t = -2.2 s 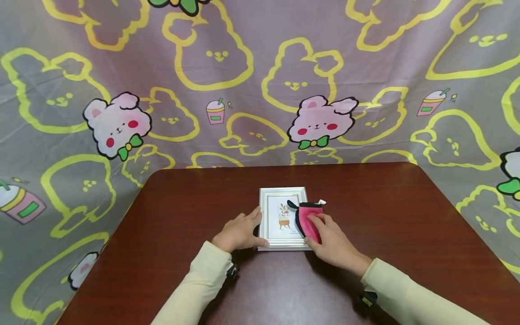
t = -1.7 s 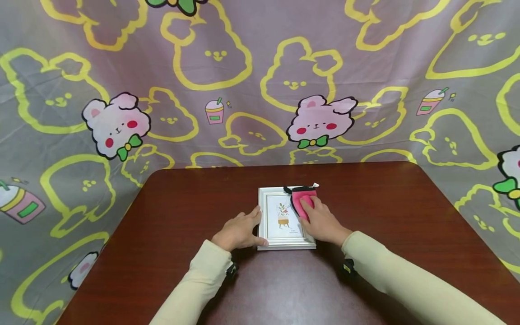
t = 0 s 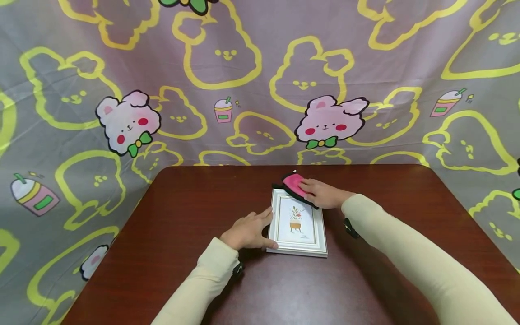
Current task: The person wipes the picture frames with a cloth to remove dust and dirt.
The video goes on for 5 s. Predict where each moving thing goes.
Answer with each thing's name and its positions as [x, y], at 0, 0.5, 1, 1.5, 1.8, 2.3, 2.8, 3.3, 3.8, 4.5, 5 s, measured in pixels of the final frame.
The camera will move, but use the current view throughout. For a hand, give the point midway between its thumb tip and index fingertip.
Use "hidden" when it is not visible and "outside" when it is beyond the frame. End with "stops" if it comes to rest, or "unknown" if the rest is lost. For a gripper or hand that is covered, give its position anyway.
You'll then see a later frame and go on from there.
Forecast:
pink cleaning cloth with black trim: [298, 188] [299, 189] [294, 188] [273, 186] [273, 187] [285, 188] [293, 188] [282, 186] [271, 186] [282, 186] [289, 186]
right hand: [301, 191] [303, 192] [297, 195] [276, 192] [277, 192] [289, 193] [298, 193] [286, 191] [275, 190] [287, 191] unknown

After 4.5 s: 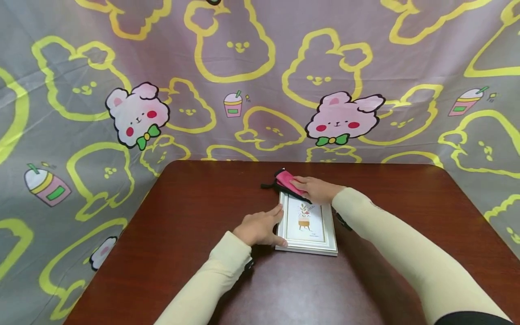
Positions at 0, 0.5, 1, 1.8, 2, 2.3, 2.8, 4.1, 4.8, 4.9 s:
pink cleaning cloth with black trim: [291, 183] [298, 184] [305, 184] [282, 183] [279, 183] [281, 183] [300, 183] [287, 183] [276, 182] [277, 182]

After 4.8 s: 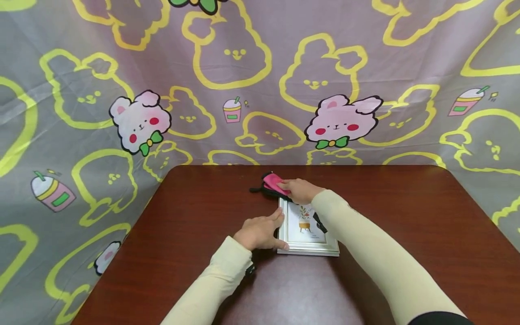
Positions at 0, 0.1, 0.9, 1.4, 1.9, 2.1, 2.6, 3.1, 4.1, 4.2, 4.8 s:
pink cleaning cloth with black trim: [276, 185] [277, 185] [306, 186] [304, 184] [283, 185] [275, 185] [278, 185] [303, 185] [298, 192] [298, 192] [296, 199]
right hand: [282, 189] [283, 189] [310, 190] [310, 188] [288, 189] [282, 188] [284, 188] [308, 188] [300, 201] [298, 201] [294, 204]

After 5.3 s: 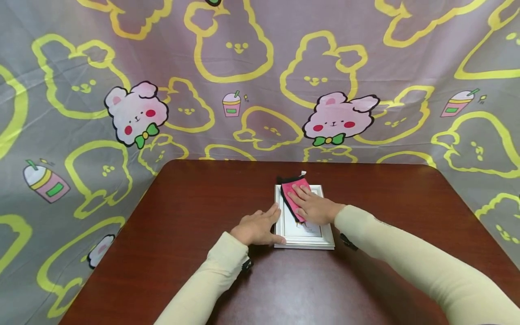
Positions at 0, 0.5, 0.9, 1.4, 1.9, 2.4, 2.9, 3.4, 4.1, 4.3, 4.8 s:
pink cleaning cloth with black trim: [298, 198] [304, 210] [306, 211] [306, 209] [306, 193] [304, 188] [305, 194] [306, 208] [304, 212] [301, 211] [301, 207]
right hand: [291, 202] [296, 212] [299, 216] [296, 209] [295, 194] [293, 185] [295, 193] [297, 210] [295, 213] [291, 212] [289, 208]

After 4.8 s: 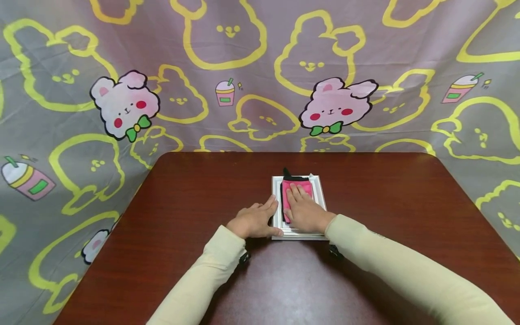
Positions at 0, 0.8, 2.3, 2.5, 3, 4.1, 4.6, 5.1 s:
pink cleaning cloth with black trim: [297, 200] [303, 189] [302, 206] [299, 206] [299, 199] [308, 195] [308, 206] [299, 205]
right hand: [286, 201] [292, 190] [292, 207] [287, 207] [287, 200] [298, 197] [298, 207] [289, 206]

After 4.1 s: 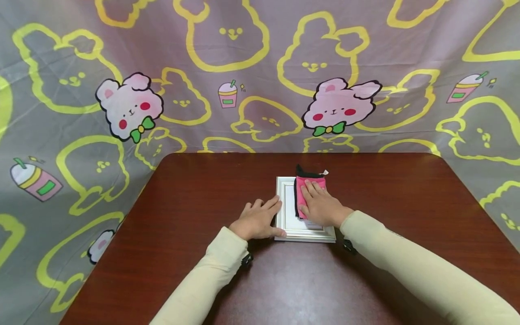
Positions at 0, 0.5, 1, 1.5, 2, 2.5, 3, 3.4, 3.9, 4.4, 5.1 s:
pink cleaning cloth with black trim: [311, 196] [311, 206] [302, 206] [302, 200] [306, 192] [312, 192] [312, 207] [309, 206] [302, 205] [301, 194] [310, 194]
right hand: [300, 198] [301, 208] [292, 207] [291, 200] [295, 192] [302, 194] [302, 208] [297, 207] [290, 204] [291, 194] [300, 197]

